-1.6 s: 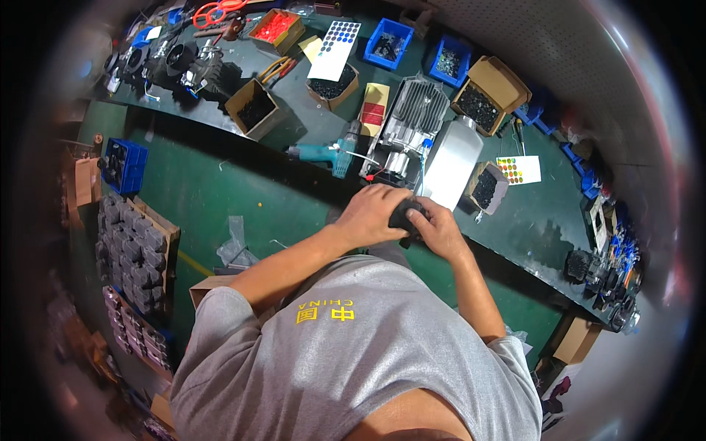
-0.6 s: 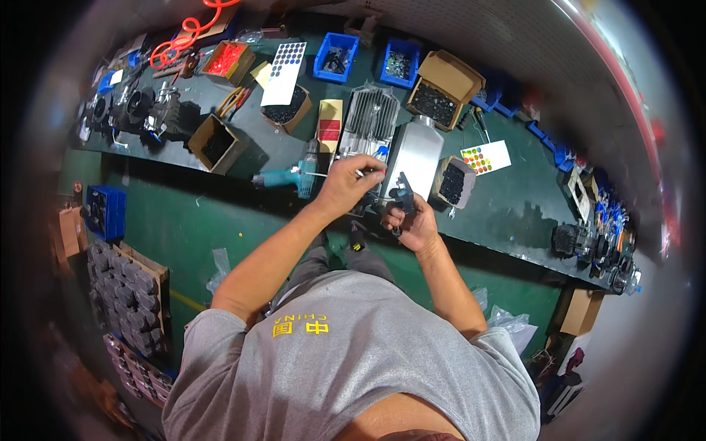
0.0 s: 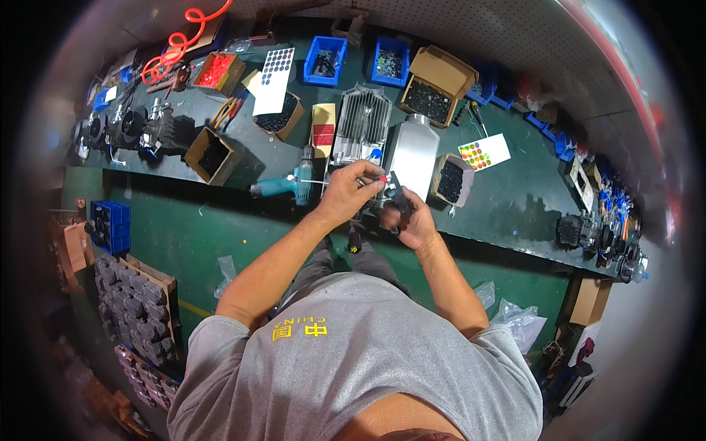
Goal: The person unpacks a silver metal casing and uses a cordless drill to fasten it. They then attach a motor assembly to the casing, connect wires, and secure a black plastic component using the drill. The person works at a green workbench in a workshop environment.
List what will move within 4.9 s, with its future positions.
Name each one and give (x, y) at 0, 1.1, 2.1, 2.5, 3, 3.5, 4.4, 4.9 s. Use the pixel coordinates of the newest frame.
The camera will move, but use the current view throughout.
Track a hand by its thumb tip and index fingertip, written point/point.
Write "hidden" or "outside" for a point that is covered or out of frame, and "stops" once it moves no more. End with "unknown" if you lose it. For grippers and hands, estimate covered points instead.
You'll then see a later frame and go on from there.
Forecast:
black plastic component: (398, 196) (376, 210) (395, 194) (390, 192) (386, 193) (364, 199) (356, 191) (358, 177)
left hand: (381, 185)/(381, 174) (366, 201)/(362, 197) (323, 159)/(323, 156) (365, 188)/(368, 179) (364, 191)/(369, 182) (344, 195)/(346, 194) (346, 186)/(347, 180) (346, 169)/(343, 177)
right hand: (405, 187)/(394, 201) (388, 201)/(388, 200) (401, 182)/(389, 191) (397, 185)/(384, 193) (395, 187)/(383, 196) (376, 196)/(376, 197) (363, 203)/(371, 180) (367, 188)/(373, 160)

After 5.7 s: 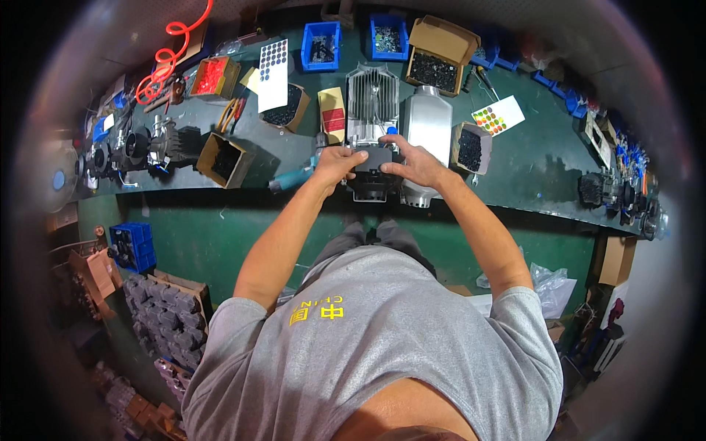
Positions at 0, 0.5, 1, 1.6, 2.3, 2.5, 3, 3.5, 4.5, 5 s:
left hand: (367, 153)/(361, 162) (367, 157)/(360, 162) (372, 156)/(359, 163) (369, 156)/(354, 167) (369, 158)/(357, 165) (369, 158)/(356, 165) (367, 158)/(353, 166) (369, 160)/(353, 168) (314, 184)/(309, 161) (304, 187)/(303, 160)
right hand: (385, 169)/(387, 142) (384, 171)/(387, 141) (390, 174)/(396, 135) (405, 180)/(405, 176) (399, 164)/(400, 169) (394, 164)/(398, 169) (394, 163)/(399, 167) (393, 166)/(398, 166) (429, 191)/(426, 191) (468, 160)/(468, 156)

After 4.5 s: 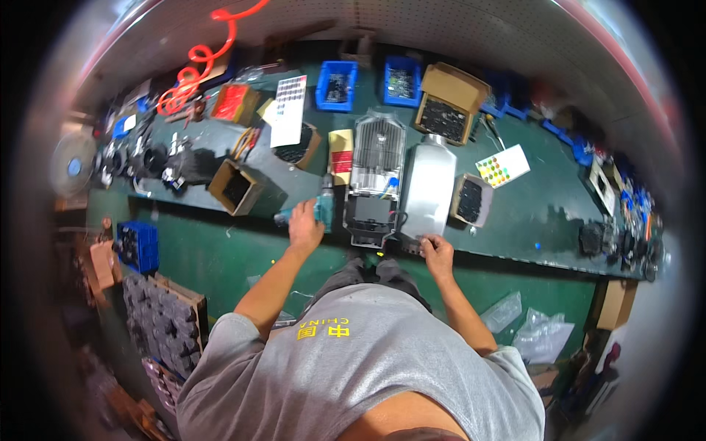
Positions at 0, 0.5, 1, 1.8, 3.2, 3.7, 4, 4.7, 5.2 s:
teal cordless drill: (314, 212) (315, 214) (287, 249) (298, 255) (345, 188) (353, 182) (354, 184) (308, 213) (315, 196)
left hand: (317, 223)/(313, 201) (307, 224)/(308, 198) (293, 267)/(289, 247) (311, 275)/(307, 262) (327, 214)/(325, 193) (331, 205)/(336, 185) (339, 215)/(336, 188) (304, 228)/(297, 204) (312, 208)/(315, 187)
right hand: (426, 238)/(423, 237) (468, 207)/(468, 203) (460, 195)/(457, 192) (405, 204)/(401, 198) (362, 232)/(356, 216) (356, 238)/(354, 223) (356, 240)/(355, 220) (363, 237)/(360, 221) (367, 226)/(367, 215)

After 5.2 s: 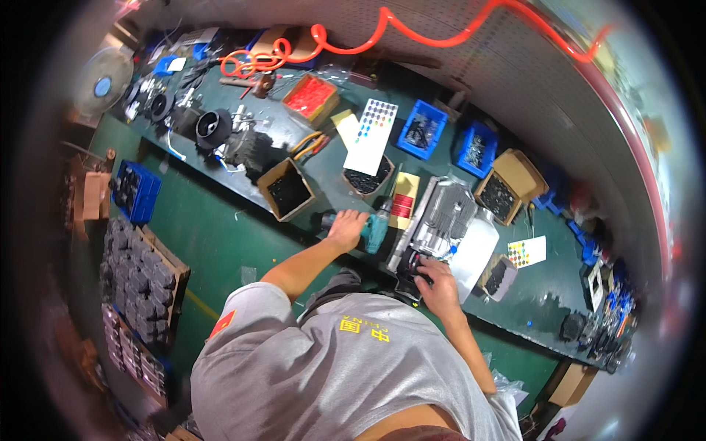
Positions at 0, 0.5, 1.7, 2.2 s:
left hand: (355, 234)/(366, 216) (354, 192)/(348, 179) (304, 98)/(301, 101) (385, 174)/(388, 169)
right hand: (419, 280)/(421, 270) (421, 275)/(424, 267) (417, 278)/(420, 269) (427, 220)/(422, 216)

